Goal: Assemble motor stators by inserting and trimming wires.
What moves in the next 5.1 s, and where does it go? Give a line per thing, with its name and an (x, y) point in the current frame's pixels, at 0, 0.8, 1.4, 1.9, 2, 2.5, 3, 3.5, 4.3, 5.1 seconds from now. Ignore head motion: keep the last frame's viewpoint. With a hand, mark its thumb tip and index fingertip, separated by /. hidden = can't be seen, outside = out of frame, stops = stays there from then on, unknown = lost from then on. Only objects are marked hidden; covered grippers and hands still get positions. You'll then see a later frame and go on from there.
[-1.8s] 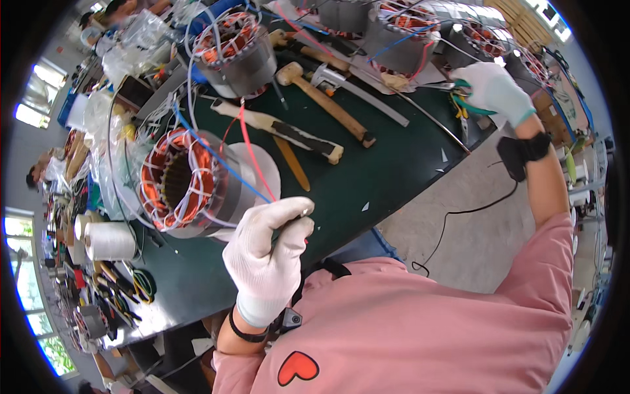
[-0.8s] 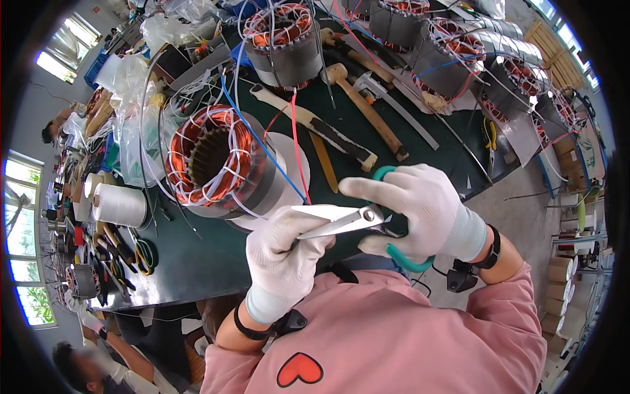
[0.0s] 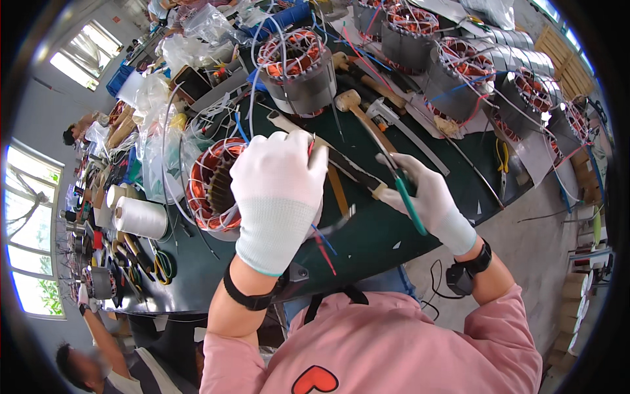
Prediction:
green-handled scissors: (398, 177) (347, 207) (346, 203) (346, 204) (347, 205) (346, 207) (397, 207) (333, 172) (416, 238) (419, 146)
left hand: (304, 150)/(298, 147) (307, 211)/(306, 199) (307, 212)/(309, 201) (302, 216)/(313, 202) (300, 218)/(313, 202) (308, 213)/(311, 203) (303, 253)/(304, 246) (271, 152)/(269, 140) (281, 174)/(281, 170) (266, 163)/(270, 154)
right hand: (381, 195)/(388, 161) (338, 248)/(333, 183) (344, 232)/(333, 176) (345, 234)/(329, 176) (343, 236)/(328, 178) (343, 226)/(335, 188) (378, 221)/(370, 195) (322, 190)/(323, 148) (399, 236)/(393, 210) (490, 172)/(490, 161)

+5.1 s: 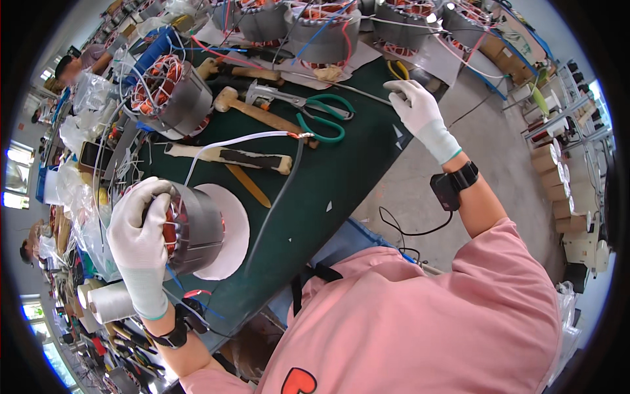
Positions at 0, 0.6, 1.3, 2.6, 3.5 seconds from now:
yellow-handled pliers: (399, 72) (407, 86) (212, 161) (195, 165) (212, 175)
left hand: (162, 199)/(162, 190) (173, 211)/(177, 197) (170, 181)/(179, 176) (156, 186)/(178, 198) (180, 194)/(184, 201)
right hand: (392, 97)/(388, 87) (421, 95)/(408, 84) (222, 149)/(202, 161) (204, 176)/(172, 158) (238, 183)/(223, 165)

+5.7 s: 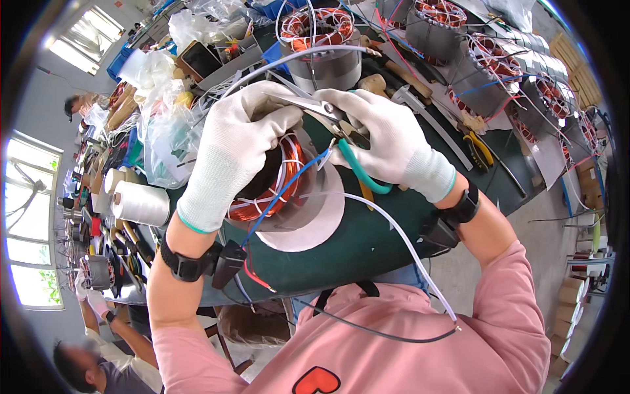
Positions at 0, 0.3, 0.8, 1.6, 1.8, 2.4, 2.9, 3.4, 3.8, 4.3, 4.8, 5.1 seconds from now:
green-handled scissors: (335, 118) (335, 121) (342, 132) (414, 135) (412, 127) (410, 132) (408, 143) (471, 206) (468, 262) (480, 246) (471, 239) (475, 213)
left hand: (292, 115)/(300, 104) (292, 117)/(299, 108) (298, 121)/(303, 113) (350, 75)/(352, 59) (364, 106)/(371, 89) (377, 118)/(379, 103) (379, 126)/(379, 114) (405, 307)/(474, 259) (448, 282)/(476, 264) (448, 244)/(456, 238) (453, 237)/(459, 226) (437, 264)/(444, 255)
right hand: (331, 155)/(328, 97) (325, 161)/(325, 101) (333, 152)/(335, 121) (389, 141)/(388, 116) (381, 154)/(401, 96) (379, 158)/(399, 106) (391, 160)/(402, 129) (457, 218)/(449, 195) (447, 272)/(466, 233) (465, 248)/(485, 218) (465, 242)/(474, 220) (459, 220)/(465, 204)

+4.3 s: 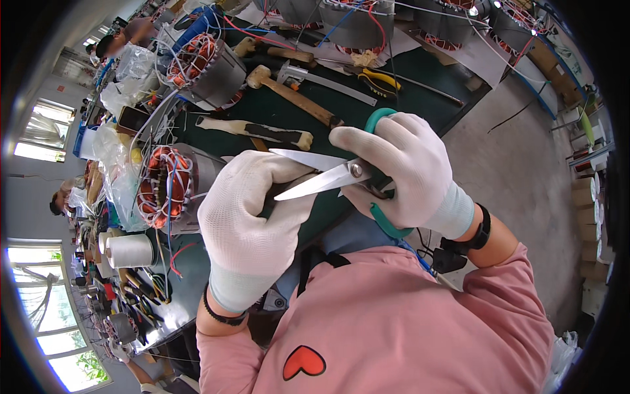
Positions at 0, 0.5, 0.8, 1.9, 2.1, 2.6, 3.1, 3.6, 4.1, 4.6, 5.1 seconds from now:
green-handled scissors: (362, 172) (368, 170) (381, 143) (304, 106) stops
yellow-handled pliers: (375, 80) (375, 80) (375, 80) (375, 80) (375, 80) (352, 165) (356, 167) (377, 166) (348, 83) stops
left hand: (296, 184)/(298, 174) (315, 175)/(316, 162) (326, 209)/(328, 197) (356, 164)/(352, 164) (350, 155)/(351, 152) (298, 182)/(297, 162) (304, 181)/(298, 168) (308, 195)/(306, 179) (319, 313)/(304, 296) (220, 278)/(197, 279) (227, 292)/(234, 273)
right hand: (354, 182)/(340, 140) (368, 176)/(353, 149) (362, 158)/(366, 139) (360, 77)/(350, 58) (381, 65)/(374, 70) (342, 189)/(332, 168) (357, 178)/(322, 151) (364, 184)/(337, 167) (310, 247)/(244, 231) (244, 276)/(230, 266) (254, 272)/(247, 271)

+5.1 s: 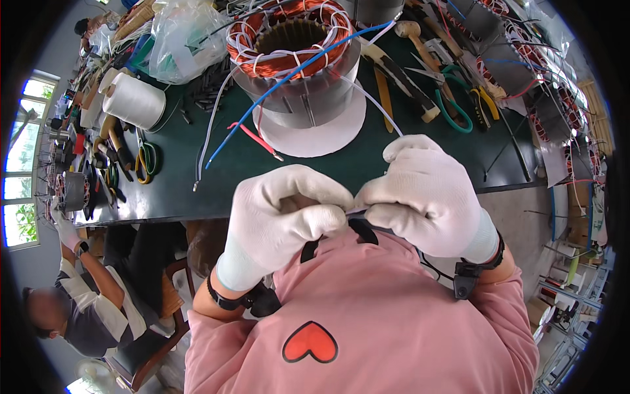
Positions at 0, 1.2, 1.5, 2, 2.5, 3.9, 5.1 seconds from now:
stack of translucent insulation sheets: (180, 49) (180, 49) (180, 49) (213, 37) (289, 52) hidden hidden
clear plastic bag of green caps: (187, 44) (187, 44) (187, 44) (187, 44) (203, 40) (187, 35) (187, 35)
small green wire cap: hidden hidden hidden hidden hidden (272, 29) (295, 40)
left hand: (346, 218)/(335, 194) (159, 181)/(147, 160) (164, 68)/(164, 68) (213, 37)/(194, 22) (209, 59)/(208, 47) (256, 37)/(282, 30) (265, 53)/(279, 36)
right hand: (370, 207)/(367, 201) (392, 168)/(379, 161) (425, 186)/(412, 178) (430, 186)/(412, 170) (428, 194)/(405, 177) (357, 108)/(347, 86) (361, 105)/(356, 79)

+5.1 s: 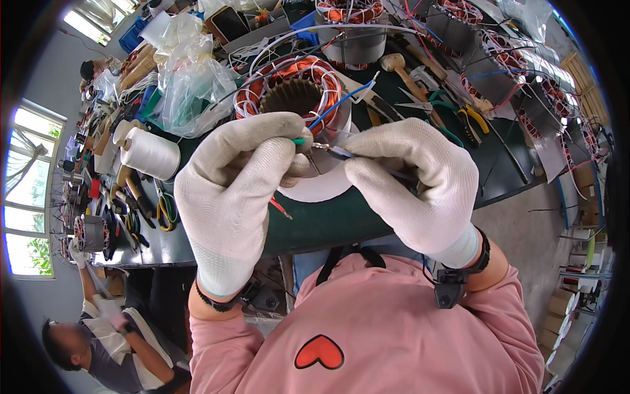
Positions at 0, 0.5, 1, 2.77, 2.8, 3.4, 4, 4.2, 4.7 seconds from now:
small green wire cap: (298, 142) (308, 147) (330, 158) (398, 214) stops
small green wire cap: hidden hidden hidden (316, 57) (316, 58) (344, 69) stops
left hand: (276, 140)/(283, 118) (285, 143)/(293, 125) (312, 159)/(323, 141) (298, 65)/(298, 59) (299, 66)/(298, 61) (175, 54)/(175, 48) (210, 111)/(204, 108) (208, 107)/(203, 110) (184, 91)/(177, 99)
right hand: (353, 171)/(346, 153) (355, 170)/(348, 153) (360, 165)/(347, 152) (328, 76)/(323, 99) (328, 76)/(323, 99) (366, 84)/(349, 68) (402, 99)/(394, 87) (393, 52)/(380, 34) outside

